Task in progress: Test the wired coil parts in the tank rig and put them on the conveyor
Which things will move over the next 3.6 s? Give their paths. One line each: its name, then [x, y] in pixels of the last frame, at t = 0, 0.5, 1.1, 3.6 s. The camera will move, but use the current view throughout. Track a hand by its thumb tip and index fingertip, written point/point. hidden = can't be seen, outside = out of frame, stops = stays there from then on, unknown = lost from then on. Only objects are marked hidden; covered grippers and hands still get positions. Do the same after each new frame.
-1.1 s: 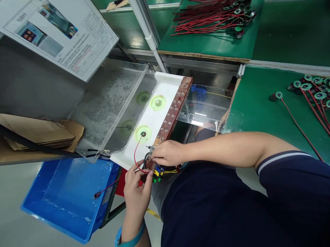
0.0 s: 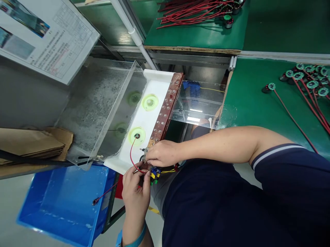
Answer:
coil part with red wire: [131, 149] [131, 149] [130, 150] outside
right hand: [149, 162]/[151, 163] [149, 162]/[151, 163] [149, 163]/[150, 164] [208, 3]/outside

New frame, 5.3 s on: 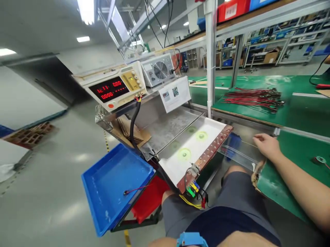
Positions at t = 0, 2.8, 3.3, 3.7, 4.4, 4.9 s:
coil part with red wire: outside outside outside [304, 85] [184, 166] [177, 161]
right hand: [256, 139]/[256, 138] outside outside [322, 104]/[314, 97] [186, 153]/[185, 152] unknown

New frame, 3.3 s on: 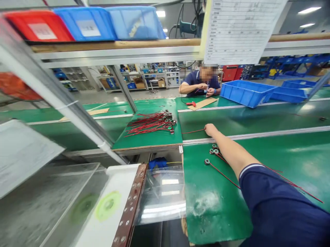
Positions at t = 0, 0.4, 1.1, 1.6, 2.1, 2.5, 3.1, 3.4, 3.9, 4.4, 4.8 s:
coil part with red wire: [198, 130] [180, 147] outside outside outside outside outside outside outside outside outside
right hand: [207, 129]/[206, 129] [184, 141]/[177, 136] outside unknown

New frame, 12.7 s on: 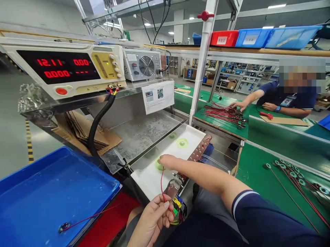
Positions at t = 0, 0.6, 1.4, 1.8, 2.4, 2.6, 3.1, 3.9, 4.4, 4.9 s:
coil part with red wire: [162, 180] [161, 172] [170, 164] [170, 165] [170, 170] [171, 170] [172, 171] stops
left hand: [170, 201]/[170, 201] [174, 190]/[167, 190] [183, 176]/[175, 179] [184, 178]/[176, 180] [180, 192]/[176, 195] [178, 195]/[177, 197] stops
right hand: [165, 165]/[162, 164] [178, 165]/[177, 163] [184, 184]/[186, 187] [185, 184]/[186, 187] [181, 192]/[181, 193] [182, 186]/[181, 188] [183, 184]/[182, 186] [183, 183]/[182, 185] stops

